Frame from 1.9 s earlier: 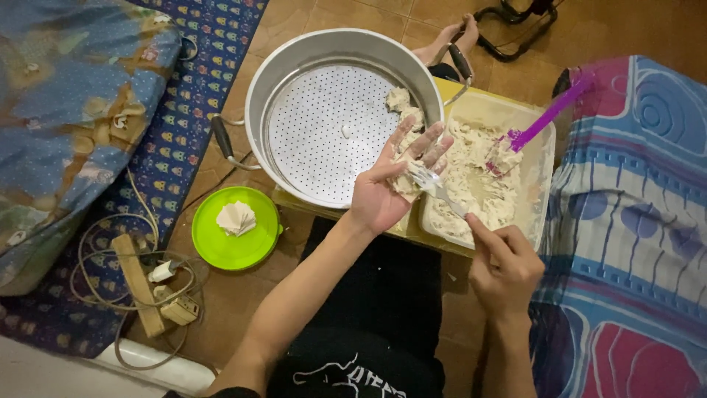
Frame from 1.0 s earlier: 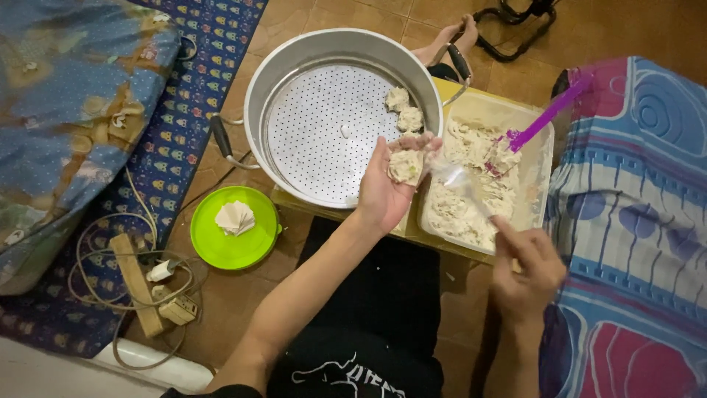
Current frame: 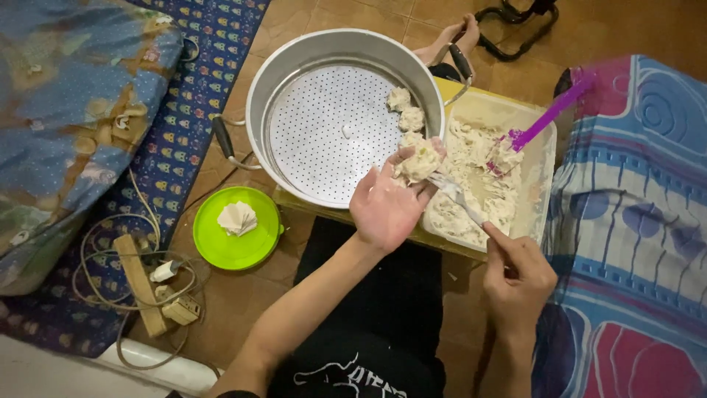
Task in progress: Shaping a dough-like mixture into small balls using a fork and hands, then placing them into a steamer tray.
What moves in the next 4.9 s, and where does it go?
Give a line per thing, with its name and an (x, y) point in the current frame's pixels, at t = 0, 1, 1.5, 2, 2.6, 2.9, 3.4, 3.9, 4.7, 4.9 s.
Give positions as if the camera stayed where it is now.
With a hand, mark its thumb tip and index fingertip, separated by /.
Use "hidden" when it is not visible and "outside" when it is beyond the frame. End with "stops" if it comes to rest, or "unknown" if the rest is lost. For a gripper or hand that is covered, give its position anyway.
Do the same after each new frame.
metal fork: (464, 205) (454, 224) (455, 229) (457, 207) (478, 218) (467, 224) (501, 207) (505, 171) (497, 192) (509, 199)
dough ball: (420, 163) (416, 182) (405, 183) (409, 184) (424, 215) (411, 215) (398, 197) (398, 188) (416, 201) (417, 199)
left hand: (376, 170)/(407, 151) (378, 175)/(416, 157) (376, 176)/(397, 147) (380, 180)/(402, 148) (408, 205)/(433, 168) (392, 177)/(427, 185) (390, 169)/(408, 168) (383, 158)/(408, 158) (398, 166)/(430, 169) (397, 168)/(431, 165)
right hand: (491, 243)/(487, 225) (489, 259)/(484, 240) (493, 265)/(487, 244) (492, 251)/(487, 231) (521, 250)/(511, 232) (509, 248)/(499, 233) (541, 239)/(535, 220) (525, 185)/(519, 180) (521, 203)/(515, 200) (529, 225)/(525, 214)

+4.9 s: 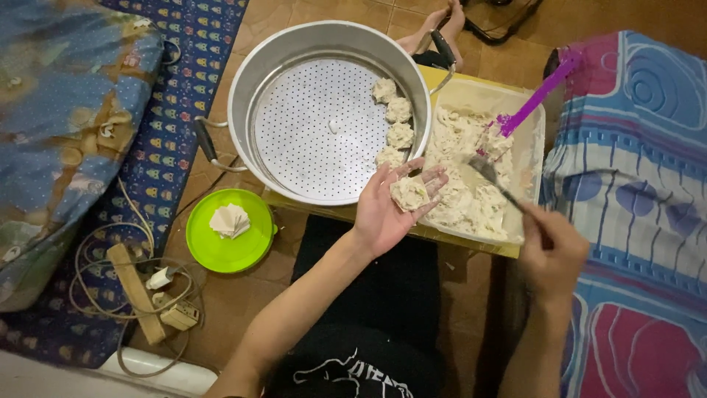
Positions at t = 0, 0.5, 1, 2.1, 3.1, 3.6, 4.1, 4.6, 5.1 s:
metal fork: (502, 190) (444, 218) (452, 213) (422, 226) (458, 213) (439, 219) (513, 195) (526, 154) (515, 176)
dough ball: (409, 193) (406, 199) (395, 186) (385, 180) (399, 188) (395, 179) (386, 182) (405, 199) (406, 199)
left hand: (387, 164)/(422, 159) (412, 182)/(418, 160) (397, 180)/(397, 158) (361, 161)/(381, 144) (358, 180)/(381, 176) (354, 186)/(385, 167) (361, 175)/(387, 151) (394, 189)/(410, 171) (396, 188)/(410, 171)
right hand: (523, 215)/(518, 205) (471, 244)/(464, 232) (482, 249)/(482, 235) (457, 261)/(451, 240) (490, 257)/(487, 235) (472, 258)/(467, 237) (537, 226)/(538, 209) (544, 188)/(540, 169) (526, 191)/(516, 182)

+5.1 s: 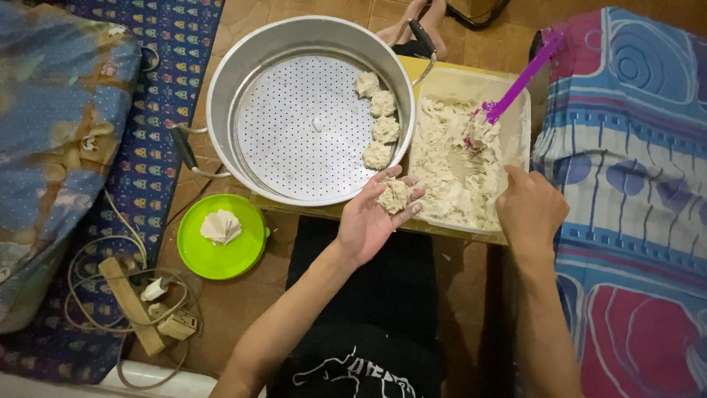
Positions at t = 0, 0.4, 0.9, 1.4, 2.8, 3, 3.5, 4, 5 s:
metal fork: (505, 166) (511, 141) (501, 161) (489, 159) (468, 193) (436, 213) (431, 213) (428, 218) (425, 227)
dough ball: (393, 196) (393, 197) (394, 198) (394, 198) (396, 192) (399, 194) (392, 184) (387, 184) (386, 183)
left hand: (382, 186)/(397, 166) (382, 187)/(397, 168) (383, 187)/(397, 167) (382, 188)/(397, 167) (372, 177)/(398, 159) (376, 174)/(403, 159) (389, 177)/(393, 157) (379, 184)/(383, 158) (371, 183)/(380, 154)
right hand: (517, 180)/(507, 171) (531, 179)/(524, 164) (521, 188)/(512, 176) (509, 180)/(498, 167) (495, 218)/(489, 206) (465, 239)/(453, 224) (472, 238)/(459, 224) (466, 254)/(456, 232) (470, 262)/(457, 236)

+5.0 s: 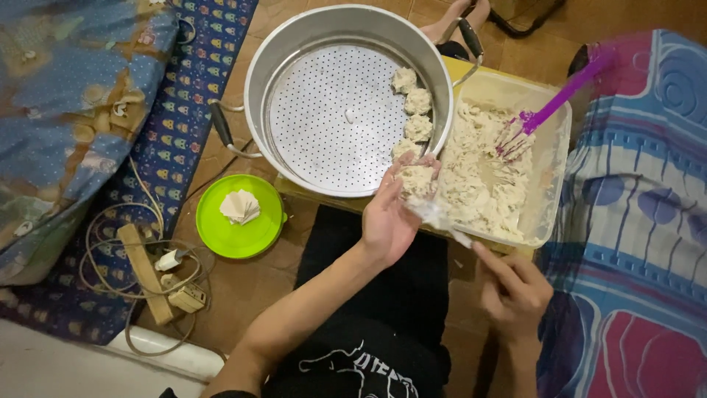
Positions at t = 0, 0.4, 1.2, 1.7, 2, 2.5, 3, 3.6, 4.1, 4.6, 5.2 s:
metal fork: (450, 229) (466, 215) (457, 220) (465, 213) (482, 208) (473, 208) (500, 197) (487, 192) (511, 202) (463, 217) (472, 212)
dough ball: (415, 181) (425, 181) (416, 175) (420, 167) (419, 171) (417, 173) (414, 184) (422, 196) (425, 186) (432, 187) (420, 181)
left hand: (401, 180)/(411, 152) (408, 185)/(410, 166) (391, 169)/(408, 140) (383, 184)/(402, 150) (385, 181)/(401, 143) (385, 177)/(398, 151) (395, 175)/(411, 159) (408, 184)/(423, 169) (405, 171)/(427, 157) (427, 183)/(433, 159) (415, 184)/(420, 155)
right hand: (492, 268)/(483, 241) (507, 264)/(497, 233) (498, 262)/(490, 236) (504, 263)/(496, 235) (515, 252)/(515, 234) (507, 249)/(504, 231) (533, 223)/(529, 206) (516, 208)/(507, 200) (540, 228)/(536, 219) (492, 242)/(488, 231) (504, 256)/(500, 235)

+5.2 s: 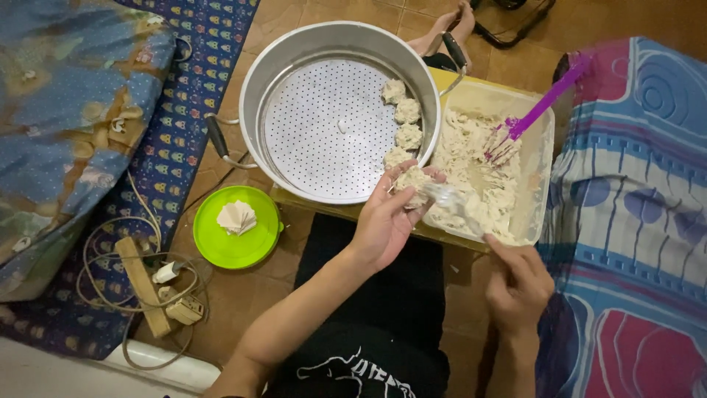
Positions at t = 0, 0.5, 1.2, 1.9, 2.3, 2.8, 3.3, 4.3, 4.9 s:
metal fork: (464, 216) (474, 220) (473, 214) (456, 217) (459, 211) (442, 221) (458, 208) (511, 201) (475, 187)
dough ball: (413, 186) (411, 185) (402, 177) (401, 174) (414, 172) (407, 169) (408, 170) (392, 178) (402, 190)
left hand: (408, 189)/(412, 161) (383, 177)/(404, 162) (375, 183)/(386, 149) (378, 182)/(397, 146) (384, 183)/(398, 159) (383, 179)/(394, 152) (382, 180)/(393, 148) (378, 168)/(395, 153) (394, 177)/(403, 162)
right hand: (496, 258)/(492, 237) (506, 261)/(504, 244) (507, 254)/(505, 239) (493, 259)/(489, 241) (493, 252)/(488, 237) (481, 259)/(477, 241) (491, 252)/(488, 237) (539, 231)/(541, 215) (502, 199)/(495, 197)

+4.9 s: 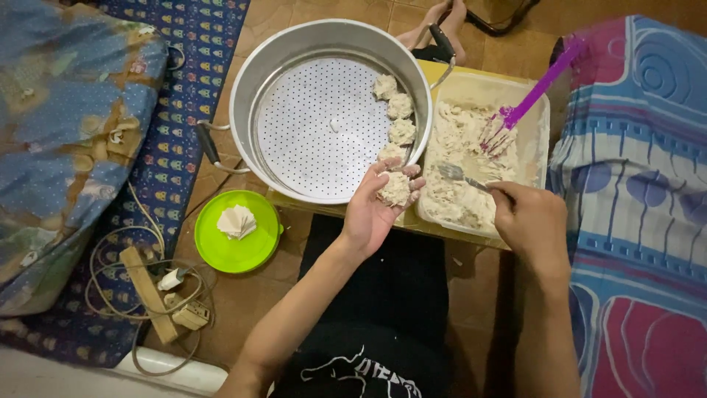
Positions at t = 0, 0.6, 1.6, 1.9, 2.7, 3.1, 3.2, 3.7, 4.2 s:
metal fork: (470, 181) (492, 191) (443, 217) (483, 209) (473, 188) (476, 193) (495, 193) (451, 203) (451, 209)
dough ball: (394, 188) (399, 189) (406, 188) (395, 183) (402, 194) (402, 194) (403, 193) (412, 194) (404, 190)
left hand: (385, 176)/(395, 160) (385, 175)/(402, 157) (395, 184)/(408, 158) (383, 183)/(399, 155) (398, 195)/(407, 167) (390, 181)/(409, 166) (386, 177)/(411, 165) (399, 184)/(415, 162) (399, 183)/(409, 162)
right hand: (497, 193)/(490, 191) (528, 218)/(524, 203) (484, 258)/(475, 233) (516, 247)/(511, 232) (507, 200)/(503, 191) (521, 206)/(514, 197) (536, 210)/(529, 199) (488, 239)/(483, 227) (491, 246)/(485, 229)

